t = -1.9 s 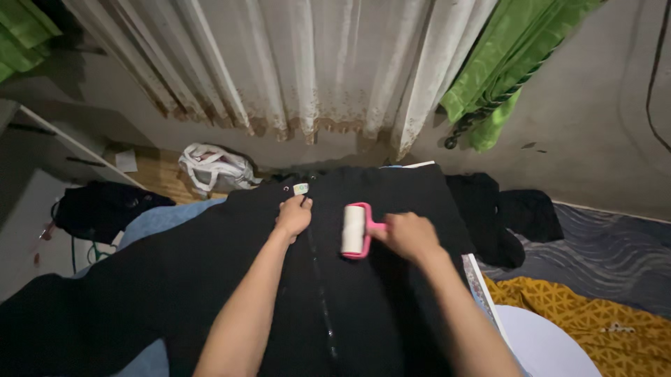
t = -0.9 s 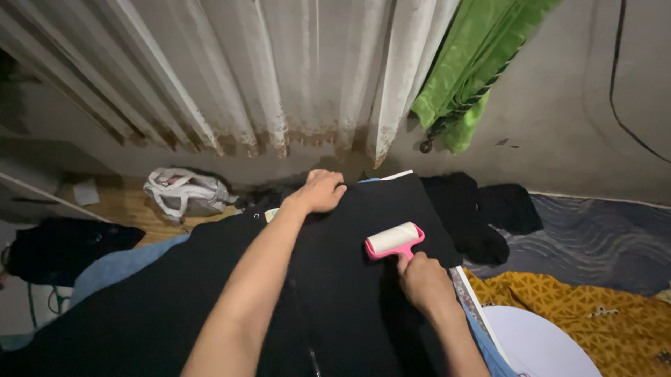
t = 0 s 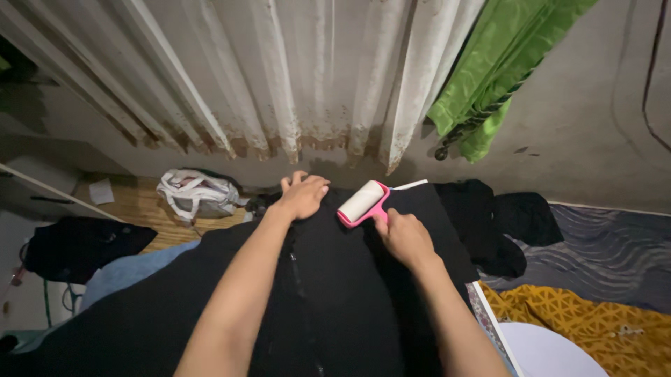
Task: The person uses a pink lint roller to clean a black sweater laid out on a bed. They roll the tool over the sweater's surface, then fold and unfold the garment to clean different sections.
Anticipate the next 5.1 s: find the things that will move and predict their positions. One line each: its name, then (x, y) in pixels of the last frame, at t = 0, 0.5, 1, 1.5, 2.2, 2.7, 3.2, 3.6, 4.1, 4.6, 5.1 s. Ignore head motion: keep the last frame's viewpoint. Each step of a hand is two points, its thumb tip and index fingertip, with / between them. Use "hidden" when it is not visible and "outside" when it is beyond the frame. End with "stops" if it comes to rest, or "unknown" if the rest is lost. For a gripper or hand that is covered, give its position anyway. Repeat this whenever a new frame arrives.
pink lint roller: (365, 206) (370, 213) (419, 273) (400, 220) (428, 294) (476, 356) outside outside (469, 355) (465, 362) (453, 376)
left hand: (324, 190)/(327, 184) (330, 208)/(331, 190) (357, 292)/(344, 258) (360, 315)/(346, 280) (392, 353)/(365, 316) outside/(436, 343) (450, 318)/(473, 307) (443, 287)/(458, 287) (452, 292)/(457, 291) (456, 311)/(463, 300) outside
right hand: (376, 215)/(391, 224) (382, 223)/(396, 232) (430, 291)/(443, 303) (405, 235)/(415, 245) (438, 313)/(450, 320) outside outside outside outside outside outside

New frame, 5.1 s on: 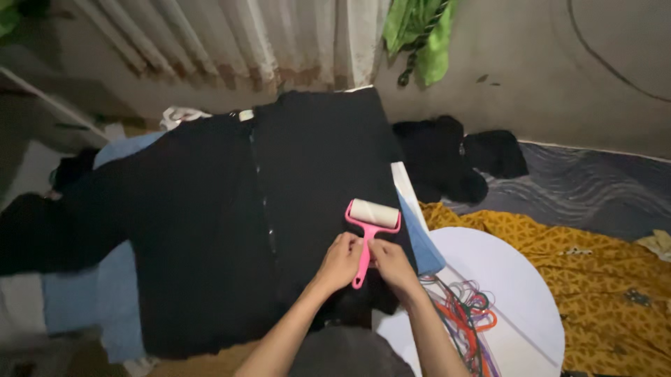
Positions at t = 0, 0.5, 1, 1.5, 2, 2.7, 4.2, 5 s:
pink lint roller: (371, 224) (359, 231) (297, 254) (291, 265) (282, 274) (364, 248) (287, 275) (286, 275)
left hand: (361, 241)/(357, 242) (353, 256)/(341, 250) (283, 272)/(269, 267) (272, 278)/(256, 274) (263, 285)/(248, 279) (348, 256)/(333, 249) (270, 290)/(252, 289) (267, 289)/(250, 286)
right hand: (372, 242)/(363, 251) (392, 246)/(398, 251) (404, 225)/(413, 223) (372, 262)/(397, 219) (410, 240)/(413, 240) (412, 244)/(416, 242) (397, 218)/(408, 208) (355, 249)/(362, 245)

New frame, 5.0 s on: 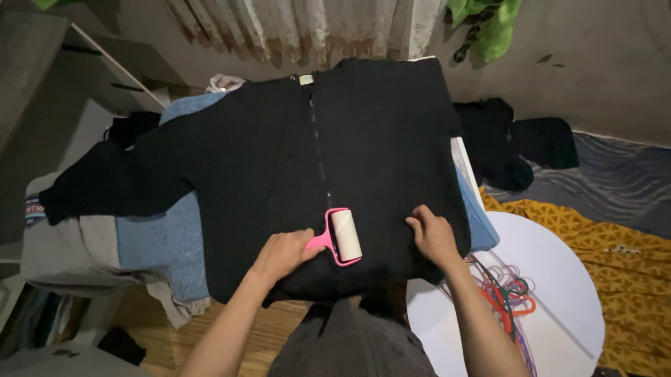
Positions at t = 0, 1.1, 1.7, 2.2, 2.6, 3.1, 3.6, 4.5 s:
pink lint roller: (340, 237) (339, 251) (393, 230) (342, 247) (364, 235) (390, 219) (353, 233) (438, 195)
left hand: (321, 248)/(304, 243) (326, 262)/(308, 260) (380, 240)/(362, 235) (330, 260)/(310, 259) (354, 249)/(335, 248) (380, 229)/(361, 226) (343, 248)/(324, 251) (426, 201)/(407, 194)
right hand: (408, 219)/(414, 216) (415, 217)/(416, 221) (412, 216)/(414, 219) (411, 215)/(414, 219) (412, 215)/(414, 219) (419, 210)/(421, 208) (426, 206)/(427, 204) (461, 200)/(461, 201)

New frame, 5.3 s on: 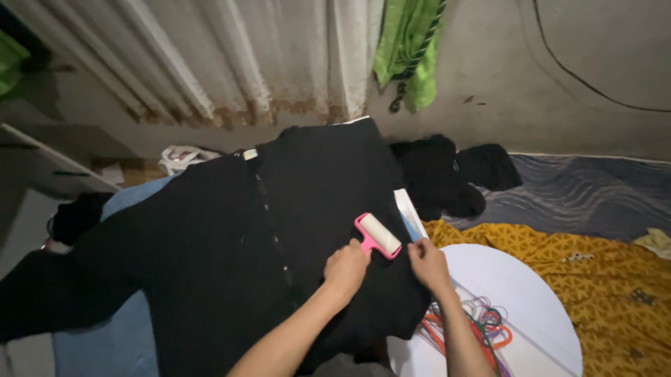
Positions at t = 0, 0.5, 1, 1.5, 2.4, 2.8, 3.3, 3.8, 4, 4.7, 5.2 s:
pink lint roller: (376, 238) (408, 207) (355, 245) (298, 277) (368, 213) (369, 213) (280, 241) (338, 217) (368, 206) (327, 235) (317, 255)
left hand: (371, 252)/(354, 253) (406, 221)/(394, 223) (346, 259)/(331, 256) (291, 297)/(278, 301) (355, 221)/(342, 215) (356, 221)/(344, 215) (266, 250)/(252, 244) (328, 227)/(315, 220) (360, 214)/(348, 207) (320, 249)/(306, 251) (329, 277)/(319, 282)

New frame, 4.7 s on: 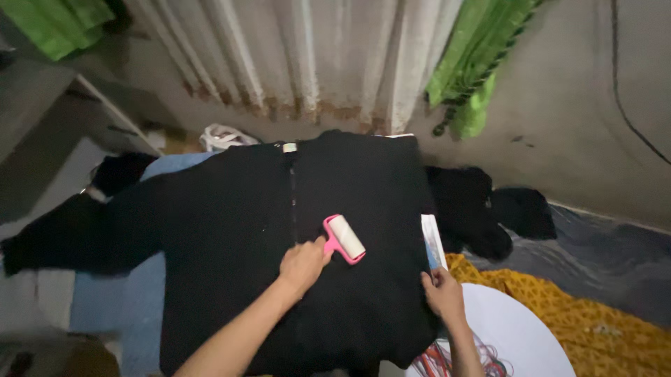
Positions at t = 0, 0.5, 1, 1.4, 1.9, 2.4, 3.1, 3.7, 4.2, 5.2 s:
pink lint roller: (342, 240) (327, 258) (327, 258) (321, 241) (296, 178) (297, 177) (326, 246) (452, 272) (465, 274) (415, 254)
black zip-up sweater: (285, 241) (285, 241) (285, 241) (285, 241) (285, 241) (285, 241) (285, 241) (301, 241) (297, 239) (286, 235)
left hand: (332, 252)/(318, 250) (334, 281)/(323, 284) (334, 281)/(335, 283) (290, 247)/(280, 225) (283, 252)/(271, 221) (284, 250)/(275, 222) (288, 248)/(282, 227) (423, 258)/(411, 253) (408, 253)/(402, 255) (352, 235)/(349, 239)
right hand: (424, 274)/(431, 280) (415, 276)/(434, 266) (336, 286)/(337, 274) (334, 266)/(341, 250) (308, 199)/(316, 189) (310, 201)/(316, 192) (340, 274)/(345, 260) (441, 308)/(450, 298) (450, 303)/(459, 297) (419, 204)/(426, 194)

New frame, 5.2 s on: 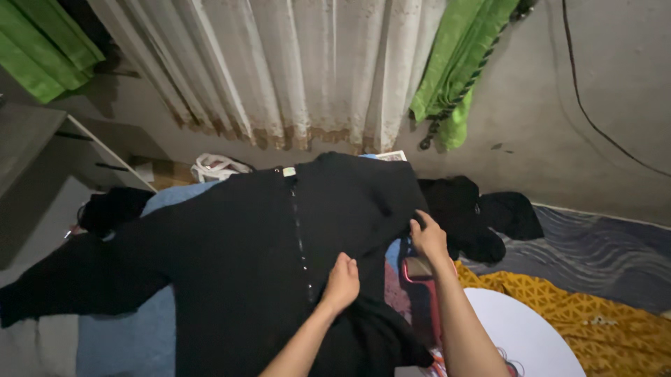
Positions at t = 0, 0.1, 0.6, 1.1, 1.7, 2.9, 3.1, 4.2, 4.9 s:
black zip-up sweater: (288, 267) (288, 269) (274, 267) (242, 273) (269, 253) (269, 270) (265, 272) (250, 266) (253, 283)
left hand: (353, 259)/(350, 263) (352, 261)/(349, 265) (343, 274)/(338, 279) (281, 241)/(280, 242) (331, 212)/(334, 203) (234, 236)/(234, 229) (181, 253)/(163, 254) (274, 226)/(273, 228) (260, 238)/(246, 249)
right hand: (413, 222)/(418, 212) (408, 219)/(417, 211) (353, 207)/(346, 205) (303, 265)/(291, 249) (301, 278)/(297, 256) (330, 298)/(339, 280) (341, 306)/(350, 288) (356, 337)/(371, 314) (271, 334)/(282, 328)

